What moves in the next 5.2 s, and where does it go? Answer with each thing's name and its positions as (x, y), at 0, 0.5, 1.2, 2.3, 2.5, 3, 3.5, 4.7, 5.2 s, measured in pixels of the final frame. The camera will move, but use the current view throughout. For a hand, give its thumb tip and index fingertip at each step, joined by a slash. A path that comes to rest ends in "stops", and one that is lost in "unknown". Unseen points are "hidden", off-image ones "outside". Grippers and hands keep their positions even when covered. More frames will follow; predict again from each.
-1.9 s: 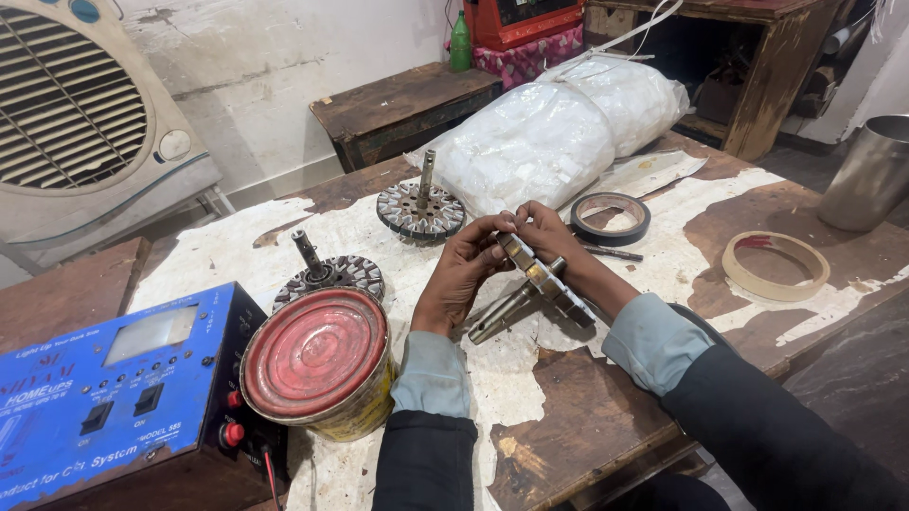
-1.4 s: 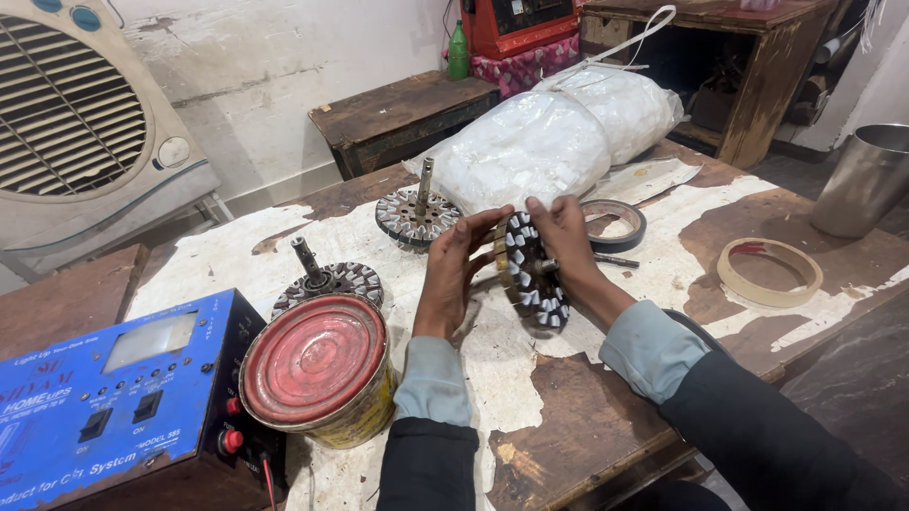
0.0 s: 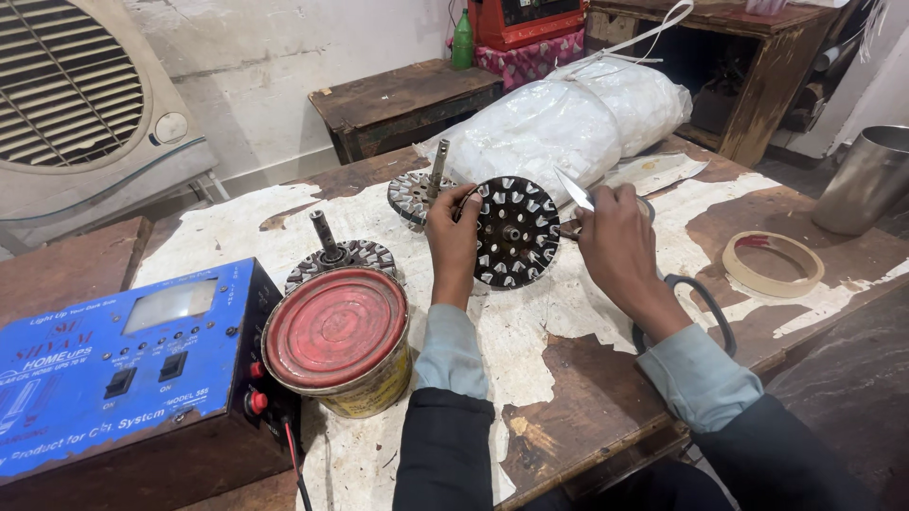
black fan motor stator with shaft: (511, 233) (502, 236) (521, 227) (521, 227) (521, 227) (521, 227) (537, 197) (511, 153) (507, 154)
large black-handled scissors: (632, 263) (594, 261) (602, 203) (534, 165) (531, 152) (596, 176) (642, 96) (580, 49) (580, 52)
left hand: (479, 192)/(477, 183) (479, 189)/(483, 180) (574, 198)/(583, 203) (530, 198)/(520, 217) (522, 179)/(519, 204) (562, 204)/(555, 226) (511, 143)/(500, 154) (493, 157)/(493, 162) (498, 157)/(503, 157)
right hand: (580, 207)/(589, 201) (523, 224)/(529, 212) (589, 133)/(613, 129) (618, 183)/(625, 164) (529, 276)/(533, 251) (592, 136)/(562, 123) (655, 53)/(626, 87) (598, 1)/(578, 38) outside/(585, 34)

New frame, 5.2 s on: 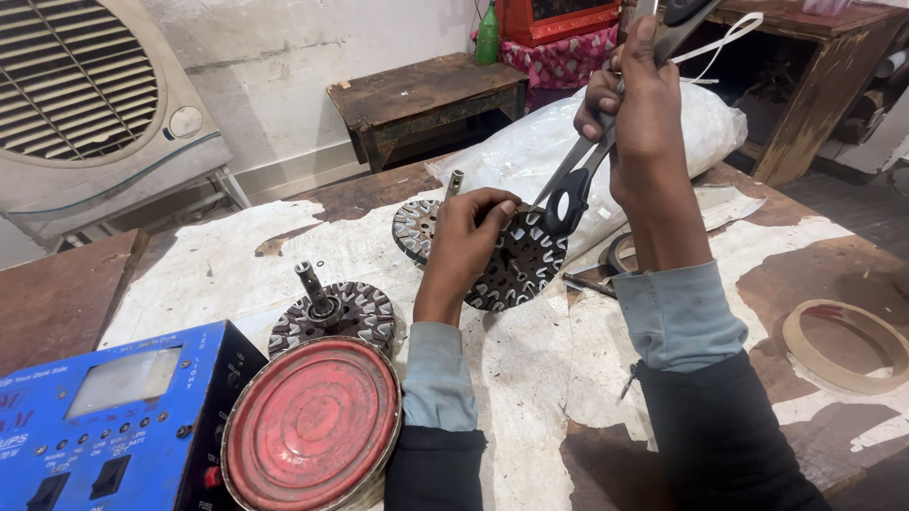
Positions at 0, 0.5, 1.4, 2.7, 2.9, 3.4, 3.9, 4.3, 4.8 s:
large black-handled scissors: (625, 99) (623, 102) (620, 103) (616, 119) (639, 103) (639, 104) (632, 104) (629, 107) (626, 110)
left hand: (512, 206)/(519, 204) (514, 207)/(523, 205) (520, 210)/(524, 208) (532, 218)/(540, 216) (532, 217)/(538, 212) (526, 214)/(531, 213) stops
right hand: (651, 22)/(630, 64) (650, 23)/(622, 65) (640, 26)/(629, 68) (613, 51)/(610, 87) (642, 26)/(634, 72) (648, 23)/(638, 69) (642, 27)/(642, 66) (642, 29)/(641, 69) (637, 40)/(629, 73)

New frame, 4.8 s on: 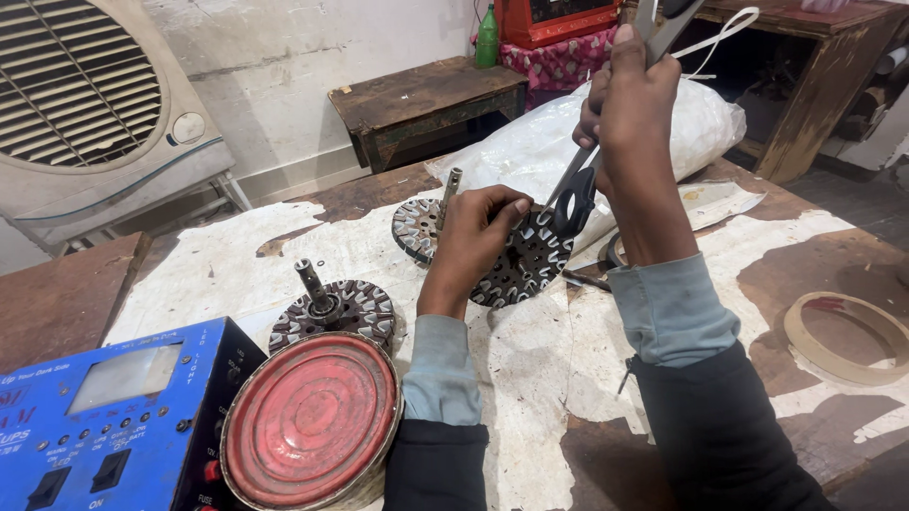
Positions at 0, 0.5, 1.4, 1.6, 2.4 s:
large black-handled scissors: (622, 102) (625, 105) (639, 92) (630, 97) (617, 90)
left hand: (526, 204)/(529, 204) (529, 202)/(532, 202) (502, 193)/(517, 190) (501, 195)/(505, 209) (506, 188)/(506, 205)
right hand: (631, 32)/(624, 65) (627, 43)/(629, 68) (654, 14)/(644, 57) (641, 16)/(633, 70) (626, 21)/(619, 74)

